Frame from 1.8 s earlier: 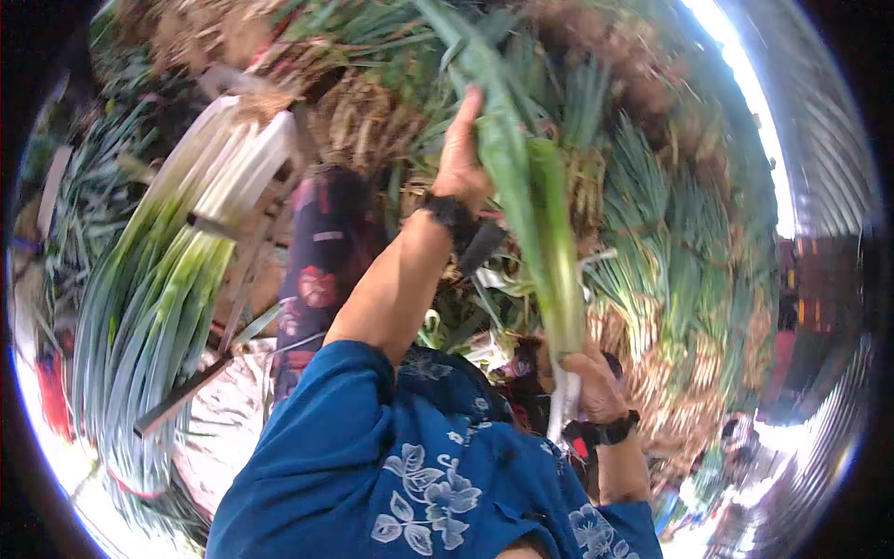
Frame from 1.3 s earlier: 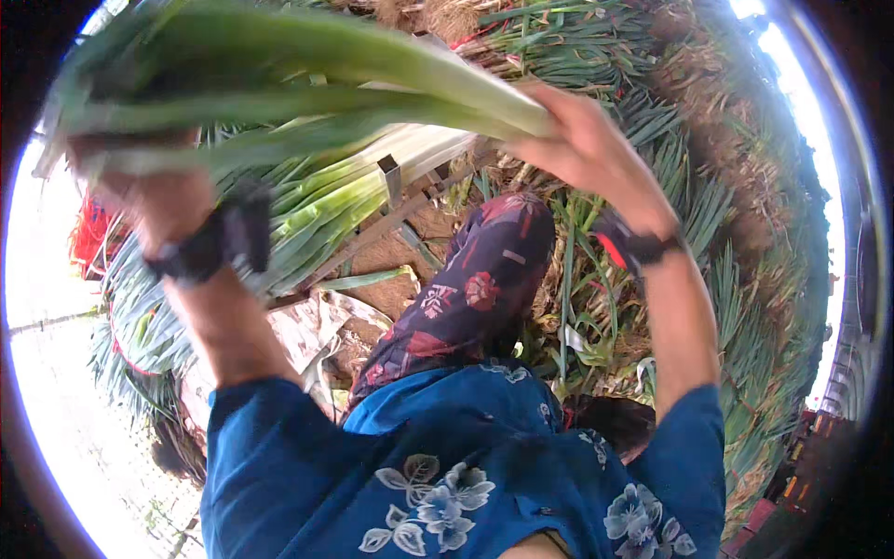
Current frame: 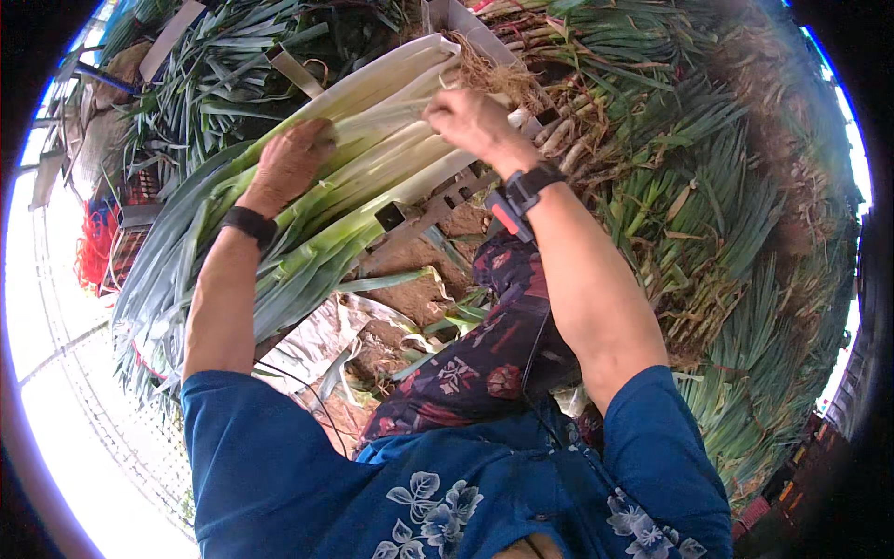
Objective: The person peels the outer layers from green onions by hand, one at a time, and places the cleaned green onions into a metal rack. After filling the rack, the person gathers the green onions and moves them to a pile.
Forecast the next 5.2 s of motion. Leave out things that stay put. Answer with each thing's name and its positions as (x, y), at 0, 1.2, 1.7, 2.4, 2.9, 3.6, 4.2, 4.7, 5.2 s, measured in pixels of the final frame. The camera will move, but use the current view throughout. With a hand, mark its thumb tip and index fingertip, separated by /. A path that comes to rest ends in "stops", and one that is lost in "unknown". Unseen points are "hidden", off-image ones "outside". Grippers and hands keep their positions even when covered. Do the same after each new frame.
bunch of peeled green onions: (324, 147) (311, 127) (316, 118) (251, 154) (298, 144) (310, 142) (313, 149) (330, 147) (352, 136)
left hand: (324, 143)/(318, 125) (310, 153)/(305, 123) (308, 139)/(309, 124) (282, 120)/(296, 108) (340, 175)/(335, 154) (334, 174)/(327, 151) (327, 165)/(317, 158) (335, 161)/(332, 142) (381, 149)/(396, 107)
right hand: (427, 113)/(422, 114) (462, 58)/(442, 57) (552, 42)/(545, 46) (596, 339)/(594, 330) (582, 334)/(576, 323) (563, 340)/(559, 331) (560, 349)/(556, 336) (566, 348)/(566, 338) (556, 356)/(555, 349)

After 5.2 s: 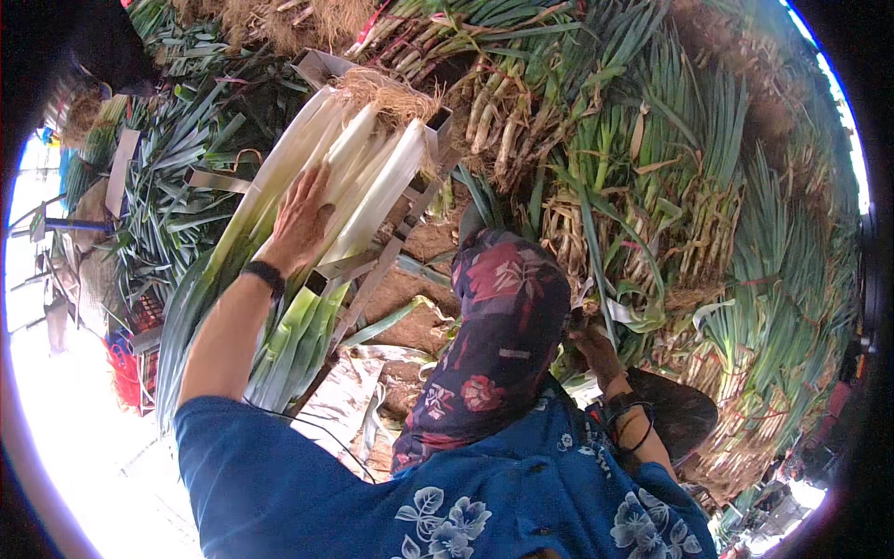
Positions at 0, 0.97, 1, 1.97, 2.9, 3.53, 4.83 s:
long green onion: hidden (725, 233) (726, 227) (719, 247) (685, 265) (693, 372) (663, 241)
green onion with brown skin: hidden hidden hidden hidden hidden (696, 246) (654, 226)
left hand: (328, 206)/(326, 163) (674, 197)/(671, 194) (686, 235)/(687, 232) (655, 261)/(647, 257) (693, 243)/(686, 231) (692, 387)/(690, 378) (562, 320)/(566, 302)
right hand: (575, 338)/(574, 331) (679, 299)/(685, 291) (690, 293)/(698, 286) (676, 315)/(681, 305) (629, 372)/(618, 354) (674, 297)/(661, 295) (645, 323)/(631, 319)

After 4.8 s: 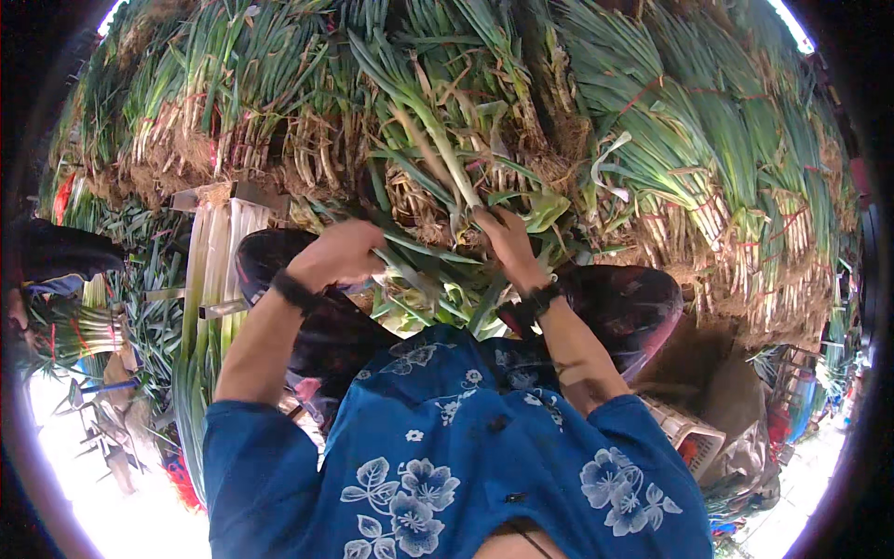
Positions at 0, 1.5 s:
long green onion: (437, 140) (366, 143)
green onion with brown skin: (415, 137) (327, 98)
left hand: (373, 261)/(375, 247) (342, 111)/(348, 105)
right hand: (478, 215)/(478, 223) (406, 136)/(394, 132)

